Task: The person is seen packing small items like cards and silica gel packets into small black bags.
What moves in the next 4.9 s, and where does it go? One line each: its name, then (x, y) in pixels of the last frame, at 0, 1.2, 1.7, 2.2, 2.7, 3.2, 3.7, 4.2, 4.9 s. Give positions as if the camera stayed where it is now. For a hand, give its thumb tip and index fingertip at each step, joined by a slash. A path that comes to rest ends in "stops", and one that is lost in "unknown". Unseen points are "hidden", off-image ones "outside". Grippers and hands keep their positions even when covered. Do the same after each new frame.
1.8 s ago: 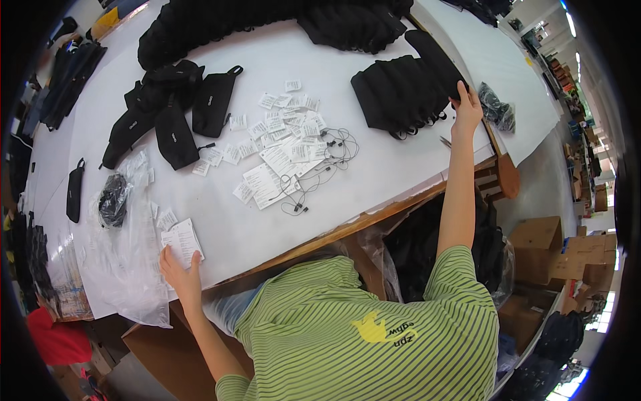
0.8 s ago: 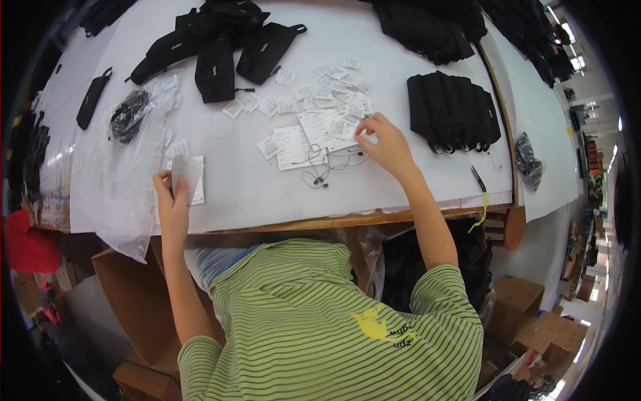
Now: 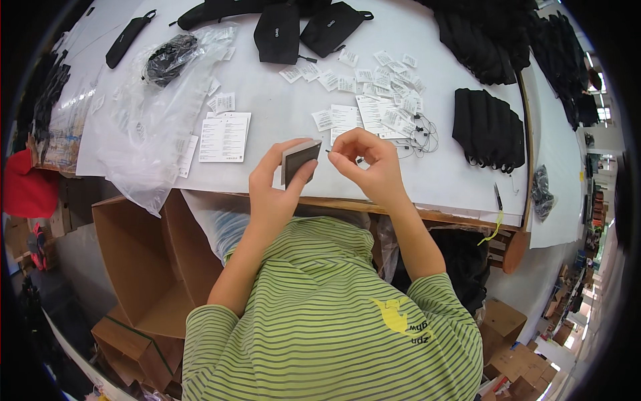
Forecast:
black zip pouch: (515, 138) (515, 138) (515, 138) (515, 138) (517, 142) (517, 137) (404, 106) (330, 185) (321, 195)
black and white hang tag card: (301, 162) (285, 174) (292, 182) (309, 200) (325, 140) stops
thin black tag string: (330, 152) (326, 158) (329, 156) (329, 171) (294, 126) (293, 132) stops
left hand: (315, 165)/(305, 143) (293, 167)/(292, 158) (287, 166)/(291, 157) (320, 170)/(318, 171) (262, 126)/(264, 131) (257, 128)/(256, 122) (348, 140)/(357, 115) (312, 167)/(313, 165) (310, 172)/(312, 171)
right hand: (331, 162)/(333, 156) (314, 164)/(320, 158) (320, 165)/(324, 158) (330, 177)/(334, 173) (516, 152)/(526, 152) (514, 149)/(526, 152) (454, 157)/(463, 120) (382, 207)/(364, 164) (340, 189)/(345, 174)

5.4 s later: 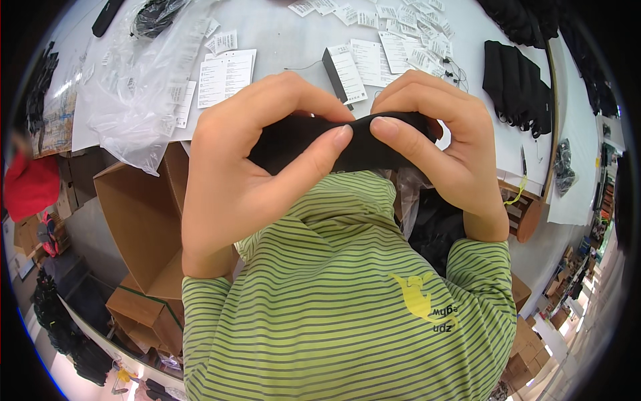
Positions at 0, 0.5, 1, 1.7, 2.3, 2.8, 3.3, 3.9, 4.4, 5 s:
black zip pouch: (351, 147) (340, 128) (273, 107) (224, 27) outside outside (322, 22) (331, 48) (324, 52) (289, 8)
black zip pouch: (107, 15) (107, 15) (107, 15) (107, 15) hidden outside outside (220, 12) (211, 16) (141, 56)
left hand: (327, 137)/(329, 124) (331, 148)/(329, 107) (274, 116)/(285, 79) (117, 13)/(120, 11) (88, 23)/(86, 14) (84, 44)/(77, 48) (157, 50)/(179, 35) (146, 56)/(176, 36) (165, 45)/(181, 39) (173, 62)/(194, 49)
right hand: (382, 129)/(386, 124) (379, 120)/(385, 115) (319, 123)/(304, 73) (277, 1)/(278, 3) outside (325, 13)/outside (348, 27)/(344, 15) (347, 26)/(347, 13) (338, 22)/(343, 7) (331, 29)/(336, 5)

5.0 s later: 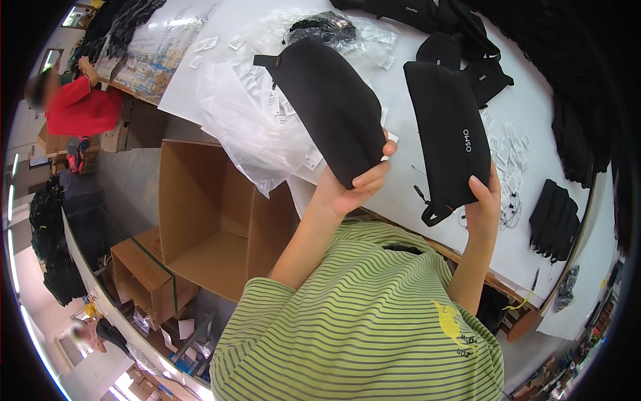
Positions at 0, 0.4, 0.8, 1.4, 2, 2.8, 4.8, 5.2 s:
black zip pouch: (448, 135) (448, 133) (447, 128) (424, 103) (354, 45) (298, 71) stops
black zip pouch: (330, 108) (335, 112) (349, 117) (357, 119) (310, 57) (266, 79) stops
black and white hang tag card: (452, 193) (452, 193) (452, 193) (452, 193) (452, 193) (452, 193) (436, 222) (431, 240)
thin black tag string: (427, 176) (427, 176) (427, 176) (427, 176) (427, 176) (427, 176) (421, 206) hidden
left hand: (355, 133)/(379, 137) (363, 143)/(393, 140) (371, 154)/(399, 161) (374, 159)/(384, 169) (322, 158)/(324, 151) (354, 154)/(330, 127) (420, 206)/(424, 199) (423, 227)/(430, 223)
right hand: (470, 177)/(473, 144) (468, 177)/(471, 143) (463, 173)/(469, 141) (415, 164)/(431, 127) (332, 72)/(332, 49) (488, 198)/(493, 189) (434, 224)/(447, 192) (430, 219)/(419, 207)

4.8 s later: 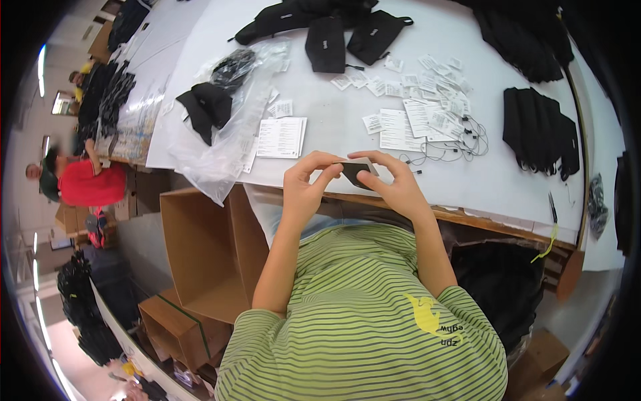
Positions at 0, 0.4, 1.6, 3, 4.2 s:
black zip pouch: (325, 44) (325, 44) (325, 44) (351, 100) (340, 119)
black and white hang tag card: (358, 173) (365, 196) (356, 169) (421, 161) (385, 147)
left hand: (337, 166)/(337, 157) (352, 185)/(355, 178) (337, 169)/(339, 158) (343, 133)/(360, 119) (339, 167)/(338, 161)
right hand: (358, 177)/(360, 141) (359, 177)/(346, 170) (370, 169)/(365, 164) (429, 162)/(425, 163) (352, 168)/(351, 166)

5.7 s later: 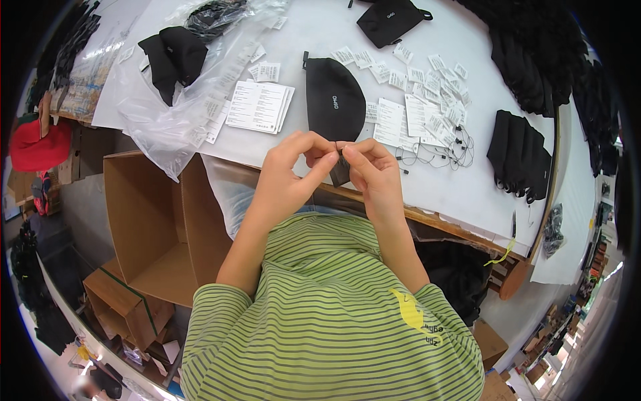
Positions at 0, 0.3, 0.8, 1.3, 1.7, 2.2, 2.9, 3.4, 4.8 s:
black zip pouch: (335, 100) (335, 101) (337, 103) (335, 103) (342, 119) (337, 158) (337, 135) (339, 139) (352, 215)
black and white hang tag card: (340, 170) (342, 171) (347, 171) (351, 172) (354, 174) (358, 231) (386, 176) (480, 172) hidden
thin black tag string: (339, 147) (342, 149) (337, 160) hidden hidden hidden hidden (439, 156) hidden
left hand: (335, 159)/(332, 154) (337, 160)/(332, 156) (337, 160)/(325, 153) (362, 212)/(352, 203) (326, 145)/(334, 126) (306, 165)/(322, 155) (322, 145)/(321, 134) (317, 149)/(317, 138) (365, 113)/(364, 92)
right hand: (349, 147)/(348, 154) (351, 148)/(349, 154) (345, 161)/(349, 162) (326, 143)/(337, 108) (368, 135)/(365, 122) (371, 170)/(364, 158) (375, 174)/(373, 167) (473, 176)/(473, 172) (379, 244)/(381, 233)

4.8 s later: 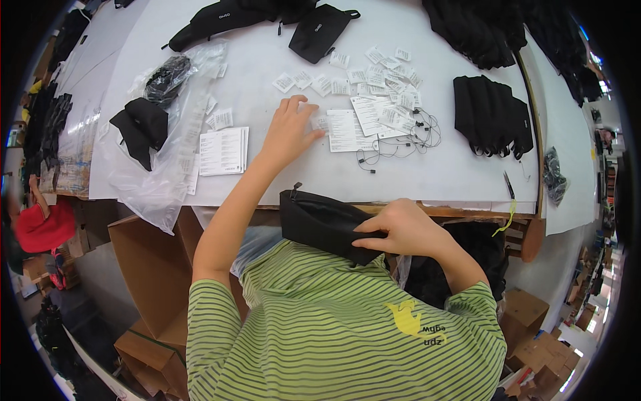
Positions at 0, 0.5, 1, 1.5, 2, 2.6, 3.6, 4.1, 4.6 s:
black zip pouch: (329, 227) (340, 164) (283, 151) (300, 175) (293, 177) (236, 152) (335, 154) (532, 112) (524, 123)
left hand: (321, 128)/(314, 109) (322, 148)/(317, 124) (287, 149)/(283, 137) (310, 174)/(305, 157) (300, 165)/(298, 153) (232, 151)/(240, 138) (268, 164)/(263, 159) (253, 176)/(247, 157) (247, 169)/(237, 153)
right hand: (360, 247)/(361, 236) (370, 191)/(370, 180) (358, 160)/(350, 151) (338, 125)/(341, 114) (340, 124)/(340, 120) (318, 186)/(312, 171) (358, 164)/(356, 153) (537, 136)/(537, 134) (447, 131)/(449, 126)

